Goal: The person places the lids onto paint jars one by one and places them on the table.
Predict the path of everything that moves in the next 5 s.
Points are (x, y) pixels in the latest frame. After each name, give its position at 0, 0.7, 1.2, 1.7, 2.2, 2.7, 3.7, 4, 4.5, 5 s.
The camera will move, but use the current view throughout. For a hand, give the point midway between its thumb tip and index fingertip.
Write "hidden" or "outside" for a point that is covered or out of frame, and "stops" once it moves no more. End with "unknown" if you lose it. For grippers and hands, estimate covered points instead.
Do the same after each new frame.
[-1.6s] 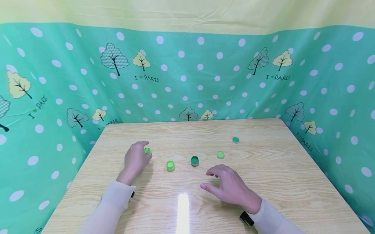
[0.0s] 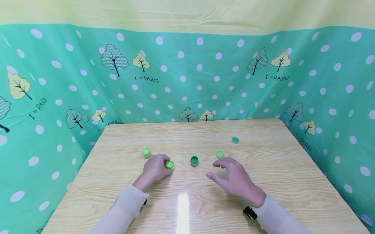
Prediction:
light green paint jar: (170, 166) (171, 164) (172, 164) (174, 165) (175, 166) (176, 167) (178, 167) (179, 168) (182, 169) (184, 170)
light green jar lid: (220, 155) (220, 155) (220, 155) (220, 155) (220, 155) (220, 155) (219, 155) (218, 157) (215, 161) (212, 164)
left hand: (168, 169) (170, 168) (171, 169) (173, 169) (173, 170) (174, 171) (177, 171) (178, 172) (180, 173) (182, 174)
right hand: (208, 172) (212, 164) (214, 159) (217, 155) (217, 155) (218, 155) (216, 155) (215, 158) (211, 162) (208, 167)

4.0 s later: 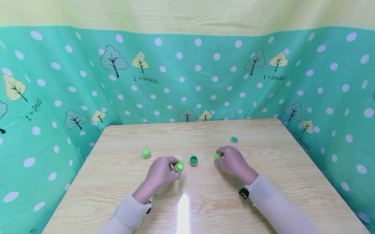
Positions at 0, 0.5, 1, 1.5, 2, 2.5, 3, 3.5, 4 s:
light green paint jar: (179, 167) (182, 168) (184, 169) (185, 171) (187, 172) (188, 174) (190, 177) (191, 179) (192, 179)
light green jar lid: (217, 156) (214, 160) (211, 163) (209, 166) (206, 169) (204, 172) (200, 174) (199, 176) (197, 177)
left hand: (177, 171) (180, 172) (181, 173) (183, 175) (185, 177) (186, 179) (187, 181) (189, 183) (190, 184)
right hand: (214, 157) (210, 162) (207, 166) (205, 169) (202, 173) (199, 175) (197, 176) (195, 178) (194, 181)

